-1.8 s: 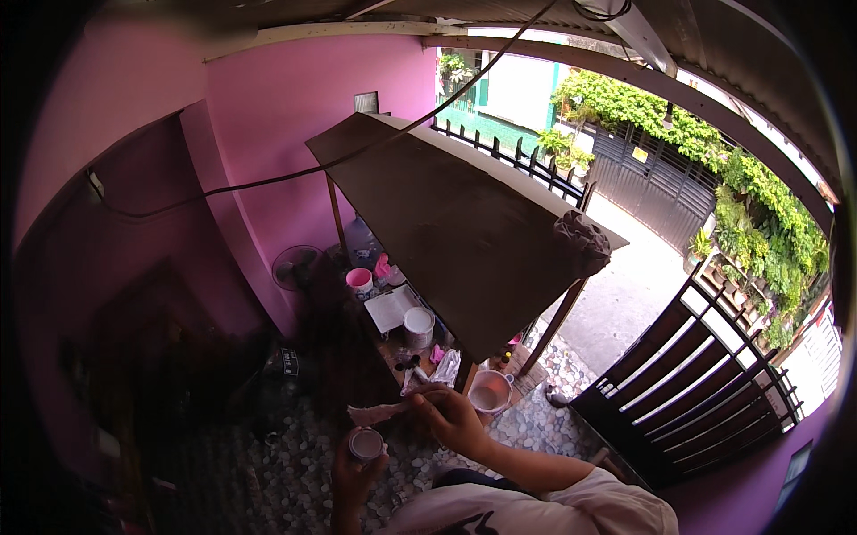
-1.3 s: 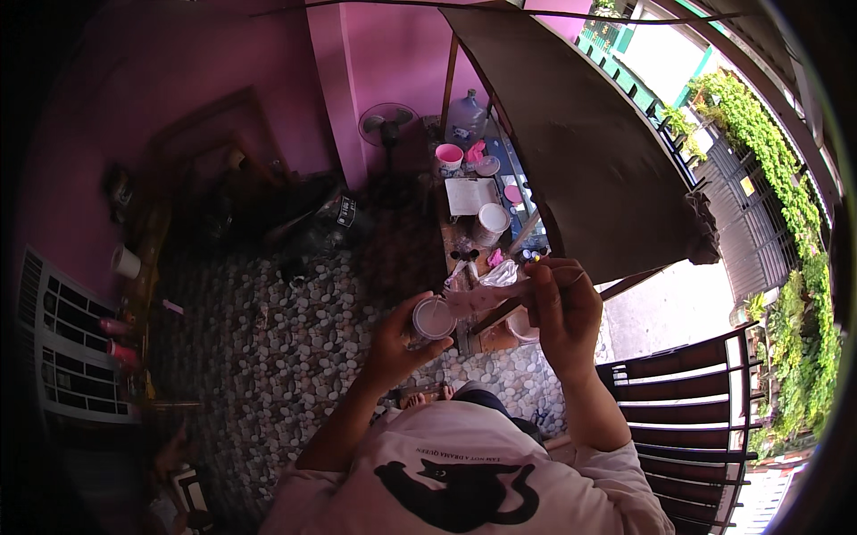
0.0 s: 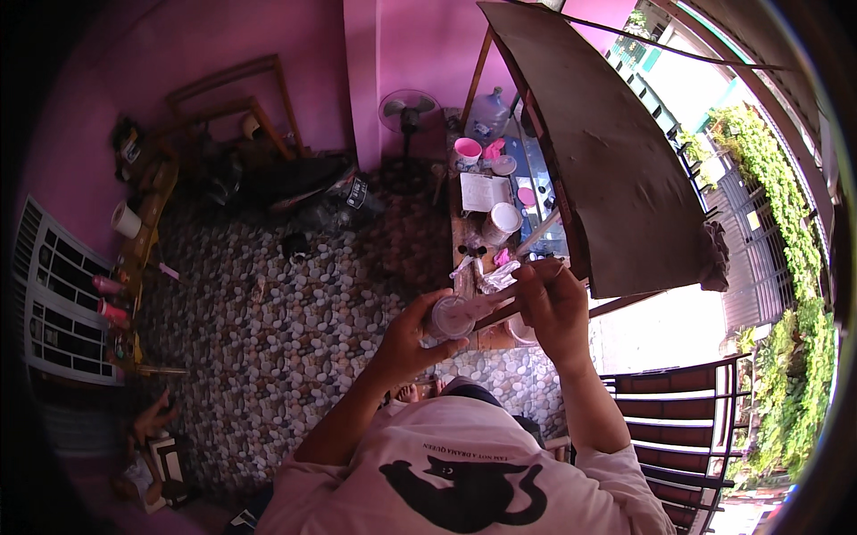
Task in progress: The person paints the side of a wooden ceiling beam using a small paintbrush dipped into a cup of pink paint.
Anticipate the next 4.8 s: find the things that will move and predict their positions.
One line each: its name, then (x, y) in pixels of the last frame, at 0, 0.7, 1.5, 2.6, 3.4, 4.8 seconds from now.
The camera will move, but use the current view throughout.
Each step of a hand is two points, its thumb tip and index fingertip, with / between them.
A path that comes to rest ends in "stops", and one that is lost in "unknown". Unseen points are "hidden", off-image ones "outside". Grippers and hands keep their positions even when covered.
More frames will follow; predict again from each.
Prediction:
small cup of pink paint: (450, 320) (441, 311) (390, 323) (369, 331) (368, 322) (380, 331)
left hand: (463, 346)/(451, 293) (455, 340)/(442, 286) (415, 343)/(395, 306) (399, 349)/(375, 316) (398, 342)/(372, 310) (409, 351)/(383, 321)

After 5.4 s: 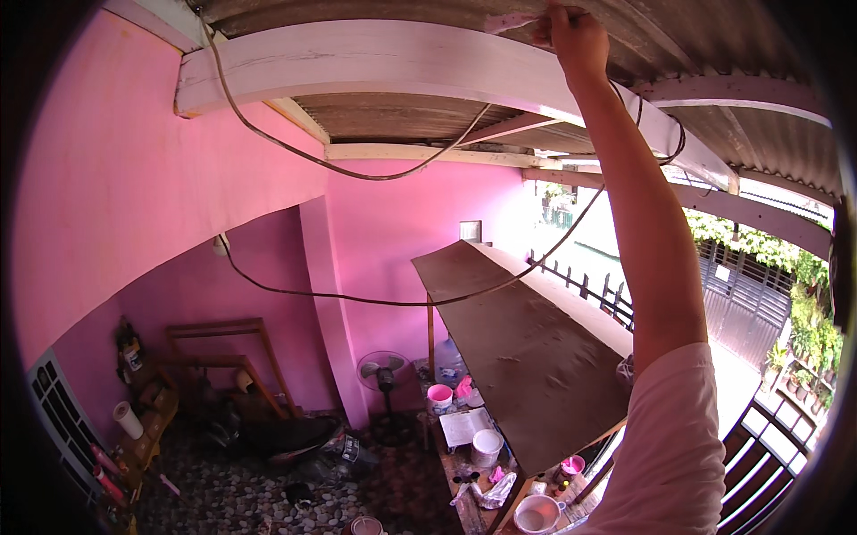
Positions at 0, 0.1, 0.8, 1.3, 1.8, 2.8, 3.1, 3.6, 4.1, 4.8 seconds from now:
small paintbrush: (526, 19) (550, 44) (421, 407) (399, 486) (406, 486) (446, 405) (494, 161) (503, 36) (437, 20) (519, 44)
small cup of pink paint: (367, 527) (366, 528) (382, 514) (397, 512) (397, 516) (393, 509) (379, 513) (368, 519) stops
left hand: outside/(370, 525) outside/(369, 525) (400, 526)/(374, 500) (415, 525)/(388, 497) (416, 528)/(389, 500) (412, 523)/(389, 496) (401, 522)/(382, 500) (389, 527)/(372, 512) stops
right hand: (558, 2)/(553, 19) (575, 24)/(574, 39) (438, 372)/(437, 375) (405, 467)/(411, 467) (414, 463)/(418, 465) (479, 388)/(465, 396) (545, 163)/(527, 169) (525, 13)/(528, 29) outside/(473, 6) (530, 20)/(541, 33)

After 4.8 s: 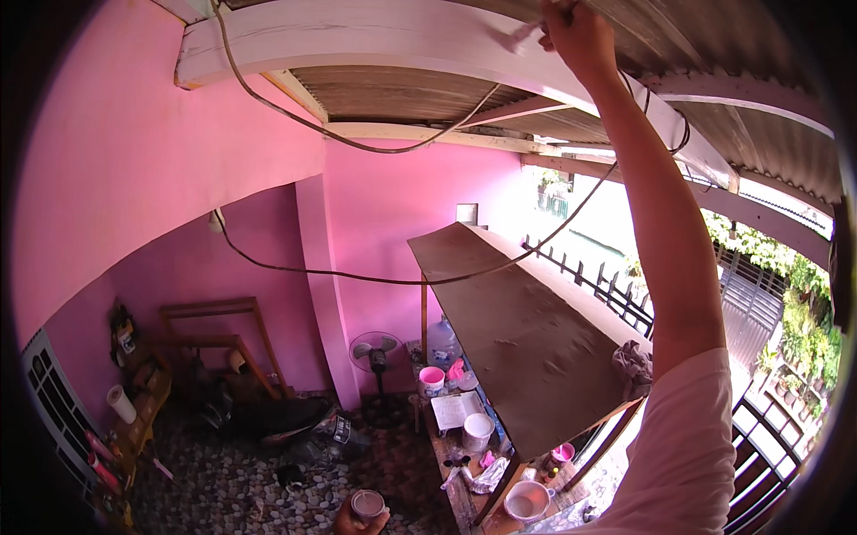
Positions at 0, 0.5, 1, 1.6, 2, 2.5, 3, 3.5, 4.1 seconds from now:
small paintbrush: (532, 28) (601, 68) (470, 19) (457, 26) (593, 73) (526, 47) (625, 104) (488, 279) (391, 475)
small cup of pink paint: (367, 506) (366, 505) (365, 509) (368, 503) (366, 508) (376, 505) (379, 506) (389, 496) (390, 498)
left hand: (389, 514)/(372, 498) (387, 513)/(368, 497) (388, 517)/(369, 499) (388, 514)/(374, 497) (386, 516)/(372, 499) (399, 515)/(384, 499) (398, 514)/(383, 499) (408, 510)/(385, 483) (408, 512)/(379, 482)
right hand: (545, 6)/(553, 19) (613, 38)/(620, 44) outside/(502, 9) (481, 2)/(486, 20) (605, 52)/(615, 62) (558, 35)/(551, 51) (638, 96)/(642, 102) (530, 246)/(521, 257) (396, 459)/(401, 458)

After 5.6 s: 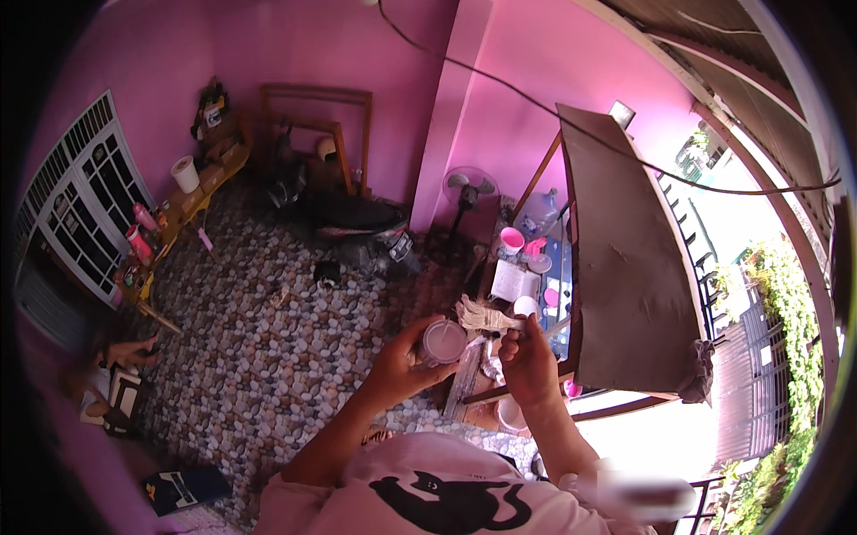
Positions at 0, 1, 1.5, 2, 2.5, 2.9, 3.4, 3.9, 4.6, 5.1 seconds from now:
small cup of pink paint: (442, 344) (366, 339) (353, 343) (357, 349) (356, 350) (360, 348) (359, 351) (361, 352) (367, 350) (373, 343)
left hand: (455, 372)/(444, 322) (389, 358)/(375, 328) (376, 359)/(362, 328) (377, 363)/(362, 335) (376, 366)/(361, 336) (381, 366)/(365, 335) (380, 369)/(364, 334) (371, 365)/(363, 339) (385, 370)/(374, 337) (389, 366)/(380, 337)

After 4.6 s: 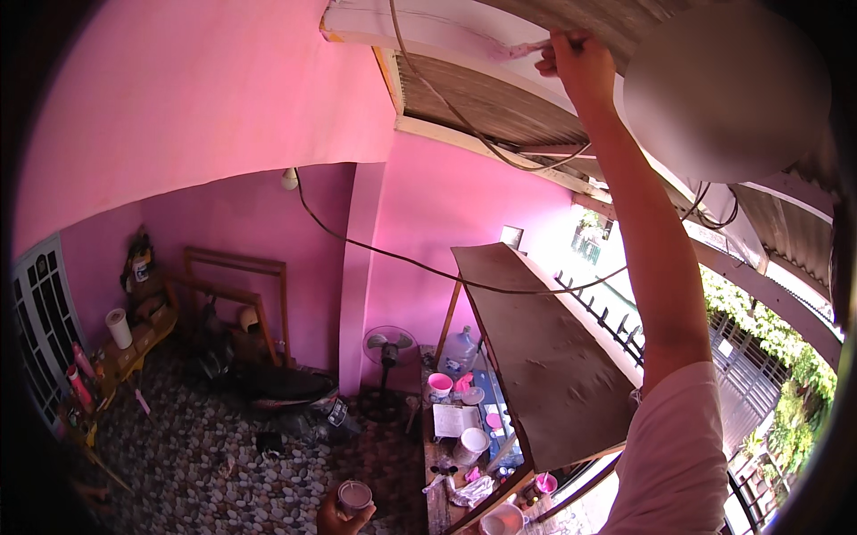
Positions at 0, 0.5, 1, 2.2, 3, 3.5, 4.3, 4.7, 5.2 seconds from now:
small paintbrush: (533, 47) (555, 82) (638, 123) (436, 445) (419, 451) (433, 442) (471, 14) (488, 33) (499, 32)
small cup of pink paint: (354, 498) (356, 492) (357, 491) (385, 482) (389, 480) (385, 479) (352, 496) (342, 497) (335, 499)
left hand: (374, 509)/(356, 487) (375, 507)/(360, 487) (378, 501)/(360, 481) (402, 498)/(378, 465) (406, 497)/(382, 463) (403, 497)/(379, 464) (372, 505)/(350, 482) (363, 508)/(339, 488) (358, 509)/(335, 489)
right hand: (554, 32)/(557, 46) (562, 58)/(569, 63) (654, 119)/(655, 129) (454, 427)/(453, 428) (441, 428)/(438, 432) (459, 428)/(452, 435) (488, 3)/(489, 17) (492, 7)/(505, 11) (512, 10)/(519, 19)

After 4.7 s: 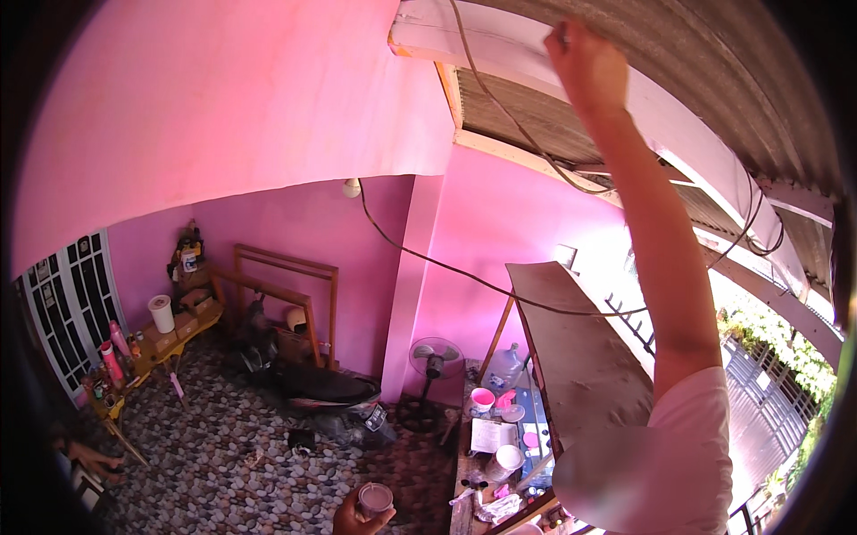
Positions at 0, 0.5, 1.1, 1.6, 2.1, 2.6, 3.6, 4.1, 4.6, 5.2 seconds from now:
small paintbrush: (552, 56) (562, 54) (522, 15) (601, 55) (672, 110) (547, 421) (479, 470) (486, 469) (570, 342) (589, 122)
small cup of pink paint: (375, 500) (368, 501) (369, 504) (371, 501) (381, 504) (420, 494) (452, 492) (446, 490) (426, 489) (395, 499)
left hand: (393, 513)/(373, 491) (389, 513)/(370, 492) (390, 513)/(369, 492) (391, 513)/(371, 493) (402, 517)/(385, 498) (432, 511)/(416, 481) (463, 509)/(450, 475) (458, 506)/(444, 472) (440, 506)/(424, 476) (417, 511)/(399, 488)
right hand: (555, 30)/(566, 34) (573, 33)/(579, 41) (543, 2)/(546, 14) (589, 12)/(598, 15) (697, 114)/(689, 117) (582, 407)/(573, 407) (488, 462)/(490, 457) (519, 448)/(510, 456) (603, 348)/(593, 350) (617, 147)/(606, 144)

